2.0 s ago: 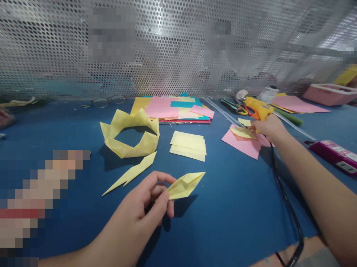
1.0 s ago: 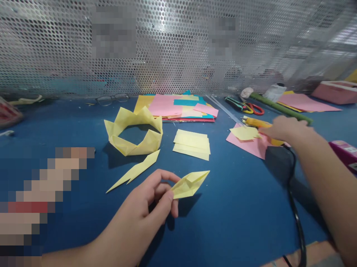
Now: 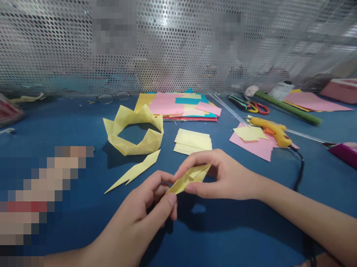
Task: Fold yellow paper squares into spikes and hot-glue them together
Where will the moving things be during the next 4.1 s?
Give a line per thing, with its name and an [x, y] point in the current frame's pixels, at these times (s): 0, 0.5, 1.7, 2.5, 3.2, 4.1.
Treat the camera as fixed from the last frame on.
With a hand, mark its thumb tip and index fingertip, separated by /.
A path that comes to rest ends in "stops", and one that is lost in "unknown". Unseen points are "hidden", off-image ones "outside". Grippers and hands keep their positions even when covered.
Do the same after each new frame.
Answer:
folded yellow paper spike: [189, 179] [190, 181] [179, 184] [175, 185] [175, 195] [165, 185]
left hand: [178, 189]/[176, 191] [176, 188]/[171, 207] [181, 199]/[183, 220] [183, 203]/[175, 210] [181, 197]/[175, 209] [182, 184]/[178, 190]
right hand: [186, 192]/[176, 180] [188, 196]/[184, 193] [183, 205]/[174, 169] [176, 214]/[188, 205] [178, 231]/[195, 212] [176, 210]/[200, 214]

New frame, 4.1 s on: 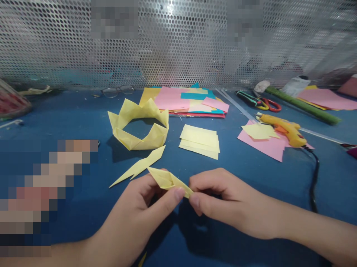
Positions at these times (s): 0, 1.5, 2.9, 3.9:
folded yellow paper spike: [172, 183] [171, 193] [168, 162] [161, 158]
left hand: [191, 183]/[185, 189] [188, 192]/[178, 207] [157, 157]/[161, 183] [174, 170]/[166, 146]
right hand: [184, 210]/[210, 215] [194, 211]/[217, 213] [191, 170]/[176, 171] [203, 139]/[202, 127]

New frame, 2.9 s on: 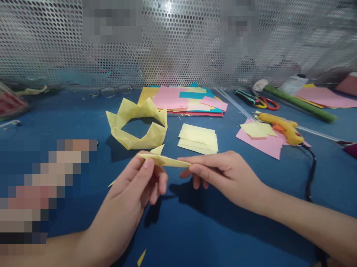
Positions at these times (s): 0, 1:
folded yellow paper spike: [166, 161] [159, 157]
left hand: [154, 155]/[158, 181] [172, 168]/[164, 145]
right hand: [189, 168]/[174, 169] [202, 138]/[200, 126]

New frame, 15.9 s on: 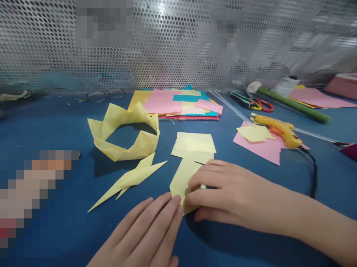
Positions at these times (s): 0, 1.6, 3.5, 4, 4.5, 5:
yellow paper square: [189, 182] [190, 190] stops
right hand: [192, 214]/[192, 208] [195, 214]/[196, 220] [190, 210]/[198, 207] [194, 197]/[206, 201] [193, 196]/[207, 201] [191, 205]/[206, 192]

